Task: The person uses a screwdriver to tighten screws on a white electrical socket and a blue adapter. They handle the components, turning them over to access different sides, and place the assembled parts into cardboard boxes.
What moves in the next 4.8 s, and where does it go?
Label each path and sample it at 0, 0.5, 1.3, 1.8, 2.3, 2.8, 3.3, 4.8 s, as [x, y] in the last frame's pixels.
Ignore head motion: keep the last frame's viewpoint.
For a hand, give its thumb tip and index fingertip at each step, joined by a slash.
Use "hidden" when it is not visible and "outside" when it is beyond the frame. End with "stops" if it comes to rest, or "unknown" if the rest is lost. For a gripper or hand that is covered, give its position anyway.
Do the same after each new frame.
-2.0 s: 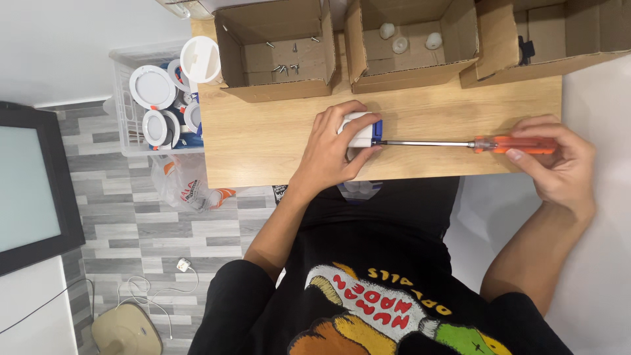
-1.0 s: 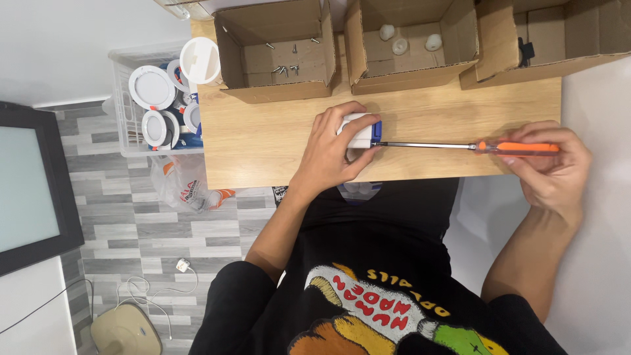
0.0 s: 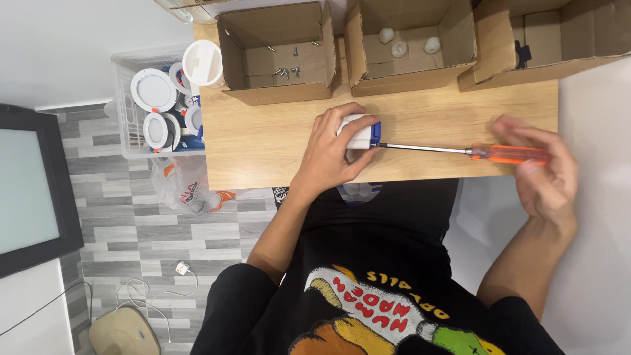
orange-handled screwdriver: [481, 152] [490, 154] [486, 159] [483, 158] [497, 151] [506, 146] [496, 153] [483, 150]
small silver screw: [376, 145] [378, 141] [364, 145] [314, 105] [252, 55] stops
left hand: [380, 146]/[375, 119] [378, 146]/[375, 119] [364, 143]/[360, 138] [311, 64]/[309, 53] [375, 162]/[373, 112] [375, 153]/[377, 129] [383, 156]/[380, 133] [384, 158]/[382, 138]
right hand: [518, 160]/[514, 140] [517, 162]/[523, 153] [513, 165]/[517, 158] [514, 166]/[516, 158] [535, 152]/[531, 146] [549, 146]/[543, 146] [535, 147]/[532, 152] [496, 167]/[515, 162]

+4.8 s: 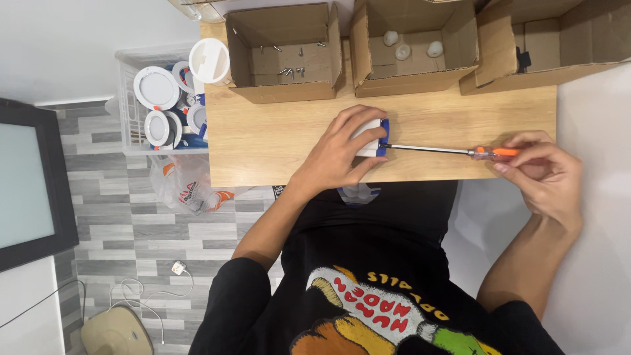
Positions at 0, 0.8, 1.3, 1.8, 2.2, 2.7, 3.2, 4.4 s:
right hand: [495, 169]/[513, 165] [502, 166]/[528, 141] [515, 152]/[521, 139] [509, 167]/[535, 134] [512, 159]/[509, 151] [514, 161]/[508, 144] [509, 168]/[521, 156] [500, 166]/[503, 138]

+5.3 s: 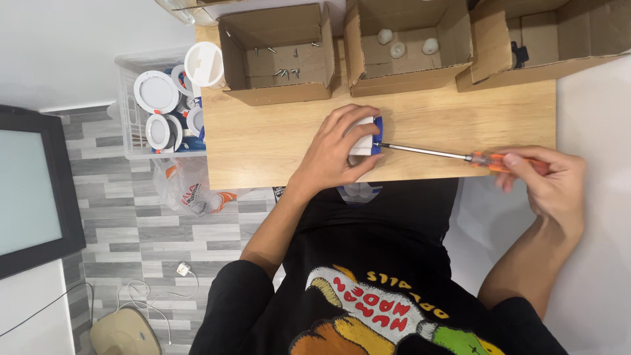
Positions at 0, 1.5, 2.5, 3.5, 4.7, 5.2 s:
orange-handled screwdriver: [481, 159] [497, 152] [499, 150] [486, 152] [483, 151] [481, 157]
small silver screw: [377, 144] [311, 48] [275, 61] stops
left hand: [382, 154]/[377, 133] [300, 56]/[301, 53] [380, 151]/[374, 125] [380, 153]/[379, 137] stops
right hand: [507, 154]/[500, 157] [525, 165]/[541, 152] [543, 150]/[540, 147] [532, 146]/[519, 151] [500, 163]/[515, 156] [511, 149]/[501, 152]

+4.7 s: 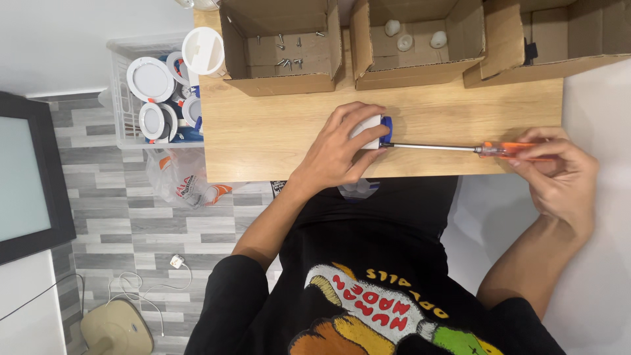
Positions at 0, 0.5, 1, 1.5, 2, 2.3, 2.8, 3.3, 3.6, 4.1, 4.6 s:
left hand: [386, 147]/[387, 133] [385, 148]/[387, 134] [385, 147]/[387, 135] [385, 148]/[387, 135] [385, 148]/[388, 132] [384, 147]/[387, 134] [384, 147]/[385, 142] stops
right hand: [509, 162]/[524, 155] [521, 147]/[510, 150] [515, 164]/[545, 138] [521, 148]/[525, 143] [522, 167]/[543, 134] [523, 148]/[517, 148] [518, 155]/[522, 137] [513, 160]/[533, 149] [510, 165]/[518, 137] [513, 160]/[543, 141] [520, 155]/[532, 146]

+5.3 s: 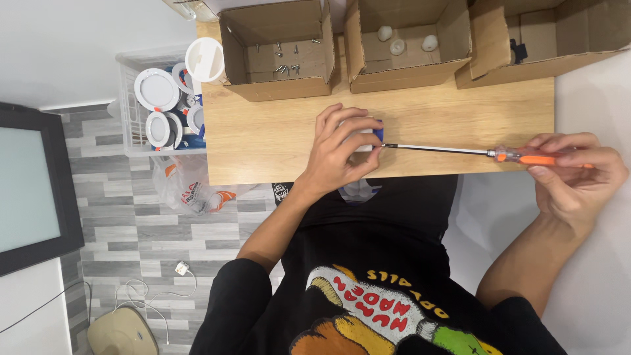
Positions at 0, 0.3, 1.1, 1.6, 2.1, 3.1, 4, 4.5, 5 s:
orange-handled screwdriver: [505, 154] [520, 149] [503, 128] [511, 135] [502, 148] [489, 152] [484, 149] [481, 156] [485, 153]
small silver screw: [382, 145] [367, 121] [318, 42] stops
left hand: [382, 144]/[377, 146] [371, 141]/[368, 135] [346, 108]/[342, 90] [369, 150]/[372, 112] [383, 151]/[380, 130] [384, 152]/[388, 136] [380, 151]/[387, 139] stops
right hand: [531, 168]/[562, 164] [546, 158]/[579, 153] [531, 139]/[549, 136] [558, 141]/[565, 135] [549, 145]/[551, 145] [532, 142]/[533, 149] [501, 162]/[519, 156] [519, 141]/[501, 152] [503, 168]/[526, 147]

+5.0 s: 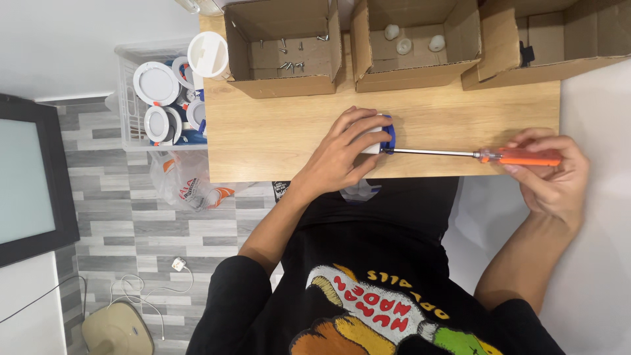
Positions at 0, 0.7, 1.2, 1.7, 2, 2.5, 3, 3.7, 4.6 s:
right hand: [507, 170]/[532, 149] [513, 161]/[528, 148] [511, 165]/[527, 138] [519, 156]/[529, 144] [510, 173]/[539, 140] [520, 152]/[530, 143] [521, 147]/[514, 144] [517, 160]/[520, 144] [526, 171]/[551, 166]

